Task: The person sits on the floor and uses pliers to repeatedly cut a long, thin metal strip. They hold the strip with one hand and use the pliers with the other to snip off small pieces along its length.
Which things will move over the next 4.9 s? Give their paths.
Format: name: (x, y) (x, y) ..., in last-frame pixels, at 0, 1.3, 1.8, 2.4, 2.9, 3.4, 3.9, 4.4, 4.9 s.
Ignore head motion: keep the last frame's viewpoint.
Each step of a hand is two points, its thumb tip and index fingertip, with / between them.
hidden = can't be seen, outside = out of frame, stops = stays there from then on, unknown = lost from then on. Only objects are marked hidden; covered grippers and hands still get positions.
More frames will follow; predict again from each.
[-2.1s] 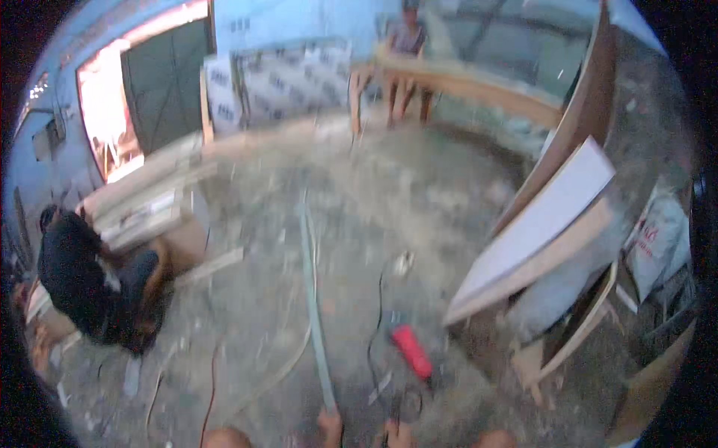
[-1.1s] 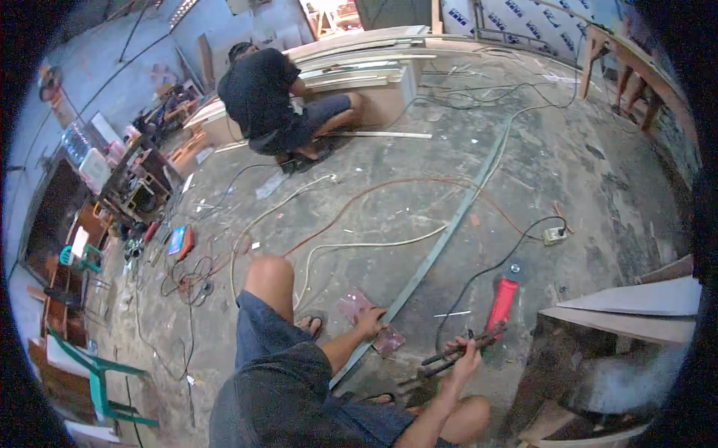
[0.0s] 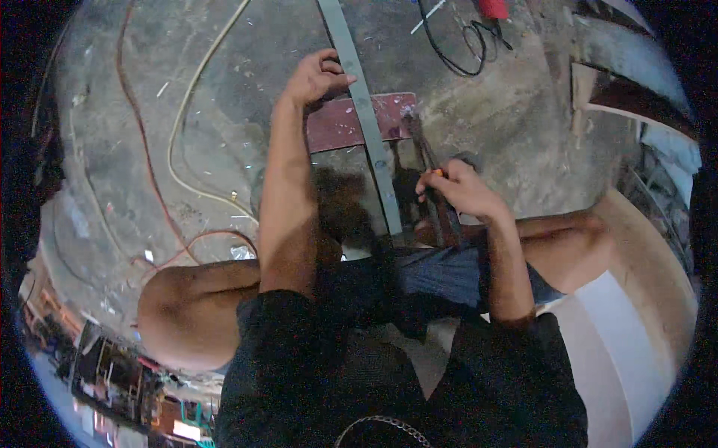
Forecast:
long grey-green metal strip: (363, 106) (375, 116) (351, 30) (375, 137) (375, 119) (376, 115) (378, 111) (384, 115) (378, 111)
black pliers with orange bands: (431, 168) (406, 180) (391, 155) (418, 178) (436, 179) (410, 180) (417, 165) (426, 162) (414, 159)
left hand: (351, 76)/(346, 64) (357, 52)/(355, 59) (358, 38)/(350, 43) (354, 40)/(347, 47) (339, 27)/(327, 29) (346, 17)/(332, 13) stops
right hand: (430, 176)/(428, 186) (381, 160)/(396, 178) (383, 164)/(407, 176) (412, 177)/(412, 183) (436, 187)/(429, 178) (403, 183)/(399, 189) (409, 161)/(408, 168) (414, 156)/(412, 164) (402, 154)/(405, 164)

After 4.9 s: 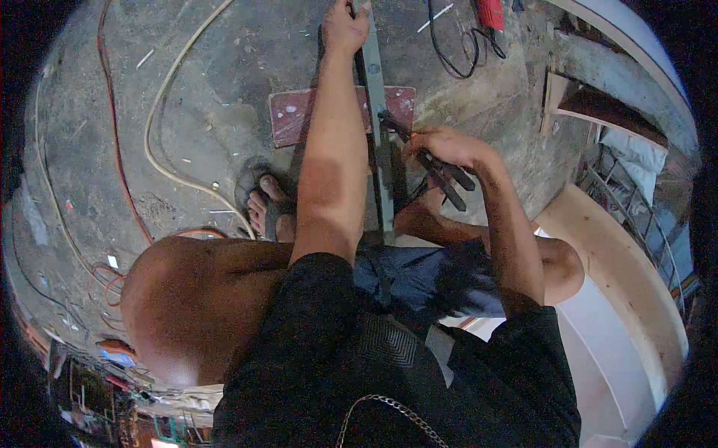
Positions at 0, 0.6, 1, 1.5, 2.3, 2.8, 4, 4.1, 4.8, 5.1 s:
long grey-green metal strip: (377, 103) (375, 99) (382, 119) (375, 109) (376, 105) (382, 106) (382, 108) (377, 107) (375, 100) (381, 91)
black pliers with orange bands: (422, 152) (397, 134) (414, 154) (423, 170) (423, 158) (423, 157) (414, 169) (415, 166) (421, 151) (397, 141)
left hand: (364, 7)/outside (362, 2)/(349, 4) (358, 5)/(344, 4) outside outside outside outside outside outside outside
right hand: (412, 146)/(410, 156) (397, 145)/(415, 161) (413, 152)/(407, 173) (420, 171)/(415, 178) (415, 150)/(411, 158) (408, 149)/(414, 161) (408, 170)/(409, 177) (405, 165)/(405, 174) (396, 135)/(408, 155) (397, 153)/(412, 167)

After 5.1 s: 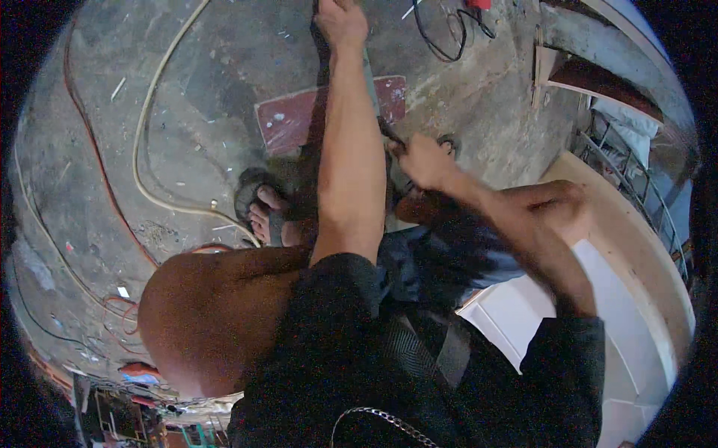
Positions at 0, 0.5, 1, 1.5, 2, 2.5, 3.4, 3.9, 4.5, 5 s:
long grey-green metal strip: (370, 84) (372, 98) (360, 92) (367, 101) (350, 95) (365, 98) (367, 87) (351, 4) (371, 118) (364, 108)
black pliers with orange bands: (393, 134) (388, 155) (384, 153) (467, 139) (425, 155) (411, 149) (422, 129) (401, 124) (433, 130) (434, 170)
left hand: outside outside outside (351, 7)/(348, 15) outside (357, 11)/(346, 8) (358, 7)/(349, 3) (356, 5)/(336, 5) (344, 5)/(323, 4) outside
right hand: (394, 148)/(410, 159) (390, 163)/(401, 175) (390, 158)/(395, 164) (463, 152)/(454, 127) (425, 171)/(405, 158) (415, 158)/(404, 161) (395, 123)/(405, 135) (400, 136)/(421, 147) (427, 139)/(421, 150) (437, 185)/(420, 173)

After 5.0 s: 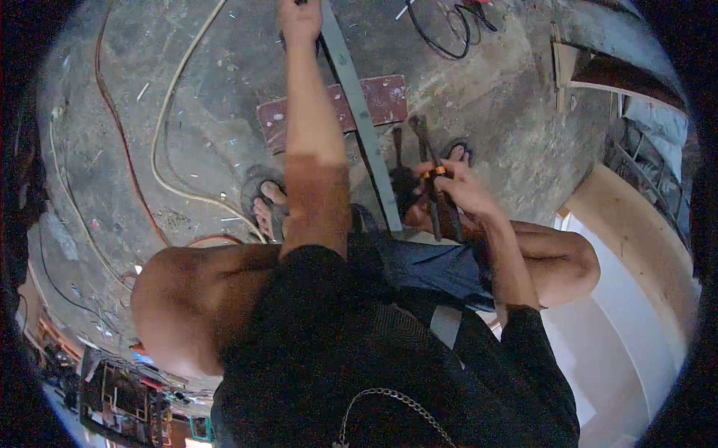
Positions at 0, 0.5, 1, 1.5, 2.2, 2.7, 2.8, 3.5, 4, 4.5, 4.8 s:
long grey-green metal strip: (359, 110) (364, 104) (365, 102) (363, 91) (357, 103) (361, 100) (357, 97) (360, 101) stops
black pliers with orange bands: (431, 168) (412, 165) (410, 147) (416, 133) (380, 162) (409, 148) (412, 144) (424, 158) (385, 147) (436, 144) (409, 146)
left hand: outside outside outside outside outside/(306, 3) outside/(314, 0) outside outside/(307, 0) outside/(299, 1) outside (328, 3)/outside
right hand: (434, 183)/(416, 171) (410, 173)/(396, 172) (408, 151)/(398, 154) (377, 125)/(396, 136) (383, 165)/(397, 175) (395, 142)/(402, 148) (394, 136)/(401, 142) (390, 140)/(406, 140) (385, 154)/(400, 167) (429, 155)/(411, 141) (410, 155)/(395, 154)

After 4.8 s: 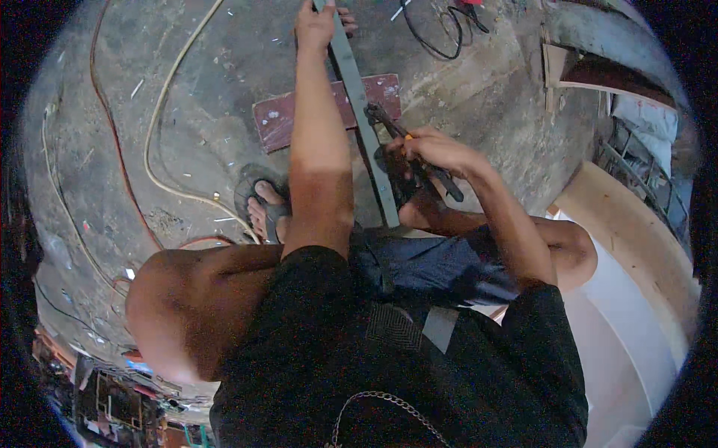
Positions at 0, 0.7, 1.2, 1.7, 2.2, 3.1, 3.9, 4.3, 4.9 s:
long grey-green metal strip: (359, 106) (361, 92) (364, 85) (362, 78) (363, 89) (363, 109) (342, 70) (340, 81) (344, 79)
black pliers with orange bands: (408, 146) (408, 125) (409, 120) (407, 118) (392, 120) (413, 138) (530, 133) (540, 145) (543, 155)
left hand: (332, 4)/outside (333, 5)/outside (336, 4)/outside (335, 6)/(330, 0) (327, 9)/(315, 7) (334, 3)/(321, 3) (354, 94)/(313, 79) (352, 106)/(307, 89) (362, 108)/(331, 87)
right hand: (409, 154)/(394, 153) (397, 127)/(390, 134) (367, 110)/(396, 123) (378, 107)/(402, 123) (398, 141)/(416, 141) (413, 148)/(411, 149) (526, 156)/(511, 126) (544, 191)/(522, 146) (552, 202)/(529, 153)

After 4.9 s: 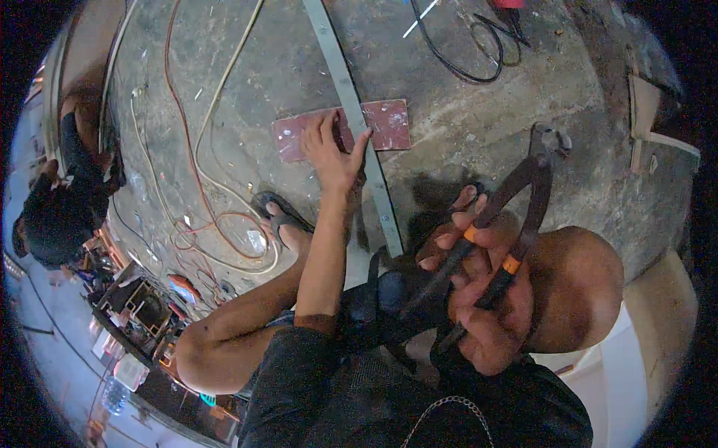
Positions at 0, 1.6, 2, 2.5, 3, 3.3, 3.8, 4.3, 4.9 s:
long grey-green metal strip: (351, 103) (362, 114) (368, 111) (363, 111) (368, 109) (366, 111) (371, 109) (363, 111) (363, 112)
black pliers with orange bands: (499, 235) (379, 189) (378, 161) (375, 155) (377, 151) (370, 151) (363, 146) (365, 149) (369, 167)
left hand: (370, 133)/(336, 111) (349, 35)/(329, 30) (352, 41)/(335, 31) (349, 39)/(329, 28) (352, 37)/(334, 30) stops
right hand: (469, 313)/(482, 227) (390, 217)/(380, 189) (378, 178)/(379, 163) (373, 162)/(387, 153) (375, 159)/(390, 149) (366, 157)/(383, 152) (354, 139)/(373, 154) (358, 131)/(370, 154) (364, 143)/(373, 174)

